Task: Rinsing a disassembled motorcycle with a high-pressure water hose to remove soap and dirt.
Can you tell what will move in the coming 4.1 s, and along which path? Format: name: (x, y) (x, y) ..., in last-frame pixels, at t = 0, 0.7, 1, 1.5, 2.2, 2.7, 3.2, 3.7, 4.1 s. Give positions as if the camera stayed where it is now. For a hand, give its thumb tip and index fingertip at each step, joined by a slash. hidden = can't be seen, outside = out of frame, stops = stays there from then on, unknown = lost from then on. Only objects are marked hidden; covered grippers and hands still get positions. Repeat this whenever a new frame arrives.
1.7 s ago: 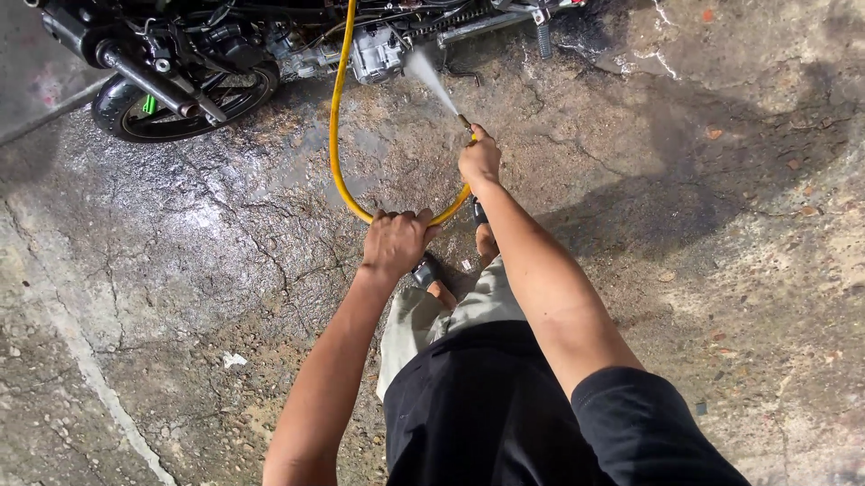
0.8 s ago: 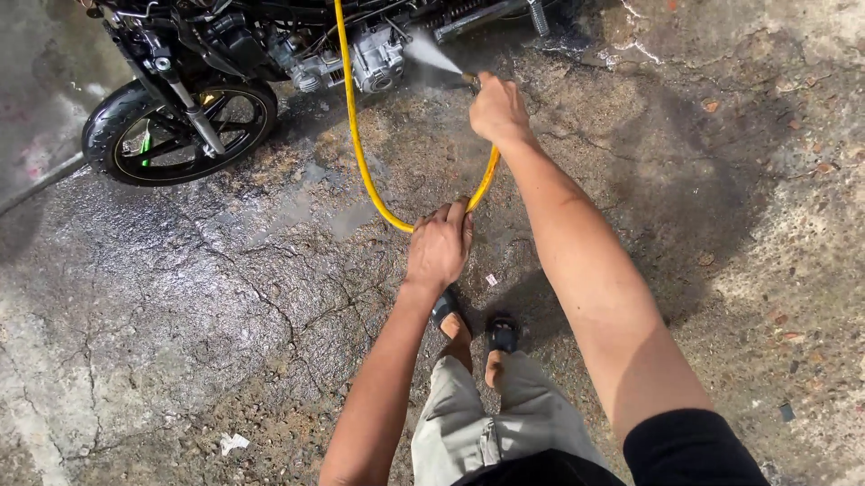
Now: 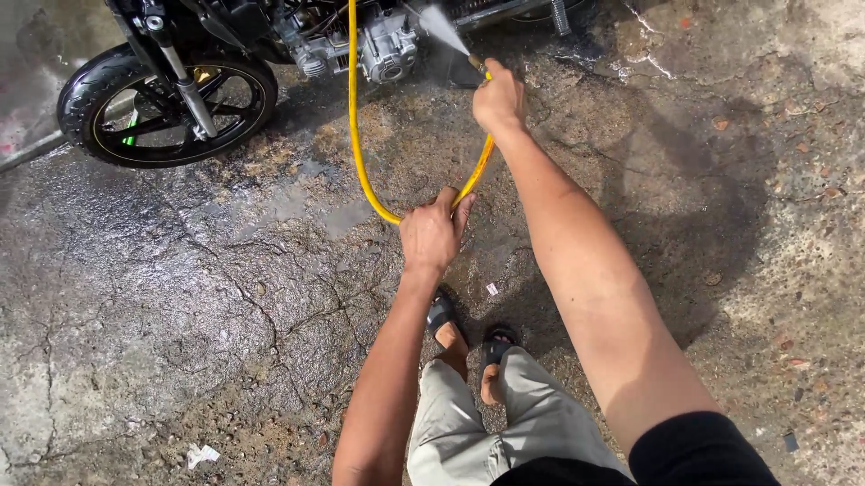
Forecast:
yellow hose with spray nozzle: (376, 204) (369, 217) (374, 224) (362, 230) (349, 221) (407, 212) (360, 274) (437, 245) (466, 227)
left hand: (471, 196)/(455, 204) (465, 211)/(451, 224) (470, 218)/(455, 229) (457, 217)/(450, 231) (458, 194)/(453, 234) (508, 176)/(503, 201) (455, 258)/(443, 282) (555, 246)/(532, 264) (559, 272)/(541, 267)
right hand: (494, 90)/(493, 58) (488, 110)/(494, 74) (488, 109)/(489, 75) (457, 73)/(453, 42) outside outside (454, 137)/(449, 120) (541, 144)/(531, 130) (569, 165)/(558, 148)

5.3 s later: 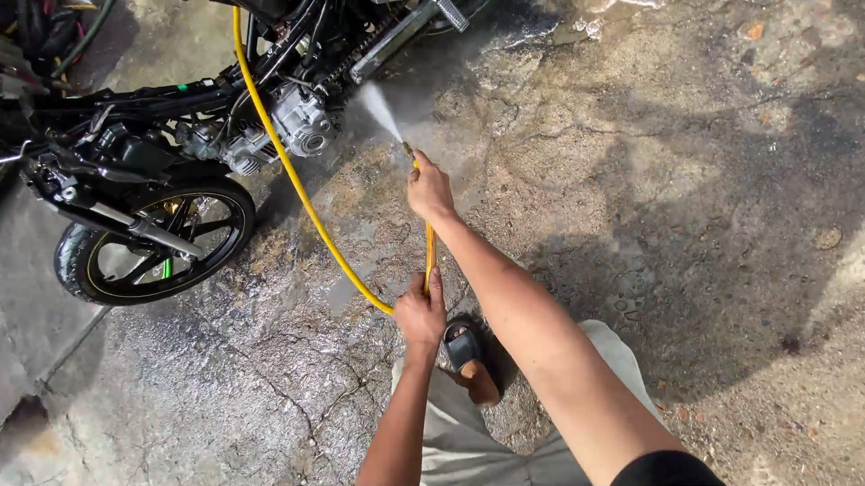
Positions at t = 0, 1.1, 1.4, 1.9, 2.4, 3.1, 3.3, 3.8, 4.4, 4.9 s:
yellow hose with spray nozzle: (358, 282) (362, 254) (361, 252) (361, 251) (360, 252) (359, 246) (355, 243) (354, 240) (353, 249) (352, 256)
left hand: (437, 270)/(436, 288) (430, 237)/(431, 234) (429, 235)/(429, 232) (426, 236)/(427, 239) (415, 239)/(419, 235) (382, 236)/(381, 212) (377, 234)/(381, 213) (377, 230)/(375, 204) (382, 240)/(383, 216) (387, 245)/(383, 218)
right hand: (415, 174)/(414, 153) (418, 121)/(419, 107) (417, 119)/(416, 105) (423, 122)/(422, 110) (399, 120)/(396, 106) (346, 123)/(333, 117) (340, 119)/(328, 113) (345, 118)/(333, 121) (339, 129)/(320, 124) (338, 138)/(321, 139)

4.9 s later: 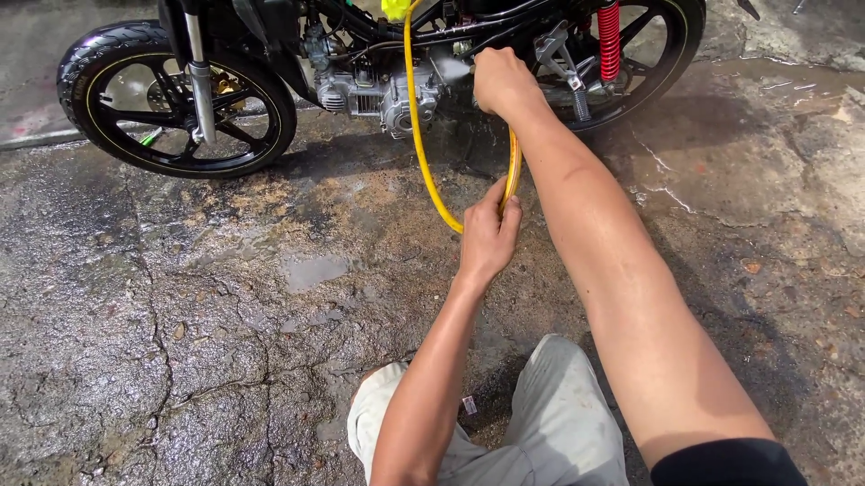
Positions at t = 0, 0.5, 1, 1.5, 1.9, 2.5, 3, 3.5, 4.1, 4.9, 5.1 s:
yellow hose with spray nozzle: (438, 204) (445, 207) (468, 222) (490, 230) (515, 229) (531, 231) (537, 235) (559, 236) (560, 243) (546, 238) (555, 240)
left hand: (513, 198)/(517, 177) (521, 202)/(529, 183) (560, 224)/(560, 225) (595, 236)/(591, 227) (623, 241)/(620, 226) (650, 249)/(643, 233) (661, 261)/(652, 247) (689, 260)/(678, 241) (697, 271)/(686, 253) (670, 258)/(660, 239) (677, 263)/(666, 244)
right hand: (507, 95)/(484, 91) (516, 98)/(494, 92) (569, 123)/(546, 102) (615, 144)/(598, 123) (644, 146)/(633, 129) (687, 156)/(675, 134) (706, 165)/(697, 134) (738, 127)/(728, 100) (733, 184)/(737, 147) (684, 116)/(673, 106) (686, 119)/(669, 109)

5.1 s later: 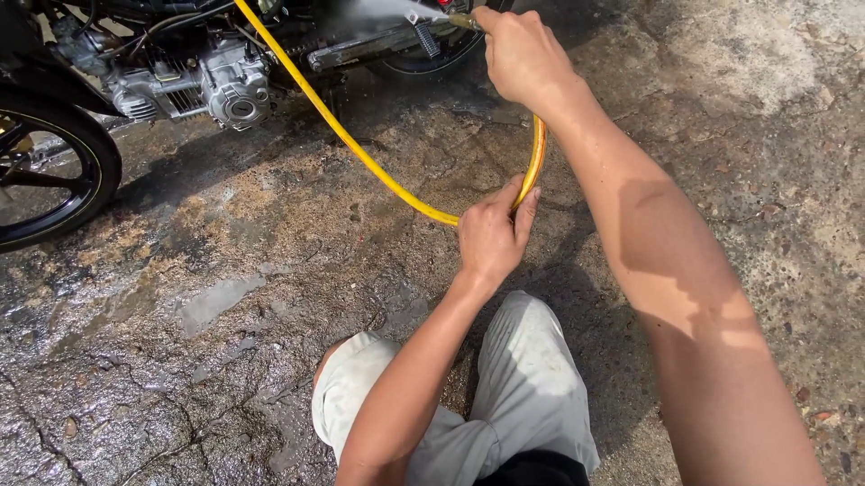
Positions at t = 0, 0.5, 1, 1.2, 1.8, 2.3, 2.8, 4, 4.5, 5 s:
yellow hose with spray nozzle: (418, 204) (435, 194) (429, 206) (415, 216) (398, 213) (402, 214) (389, 219) (425, 186) (445, 110) (443, 4)
left hand: (533, 193)/(522, 174) (562, 183)/(552, 161) (545, 193)/(534, 172) (519, 199)/(507, 180) (506, 194)/(492, 174) (519, 197)/(505, 178) (501, 200)/(487, 179) (565, 172)/(558, 149) (660, 41)/(649, 21) outside
right hand: (503, 34)/(485, 26) (559, 15)/(552, 28) (536, 21)/(527, 18) (511, 39)/outside (512, 40)/outside (489, 22)/outside (461, 37)/(431, 6) outside unknown

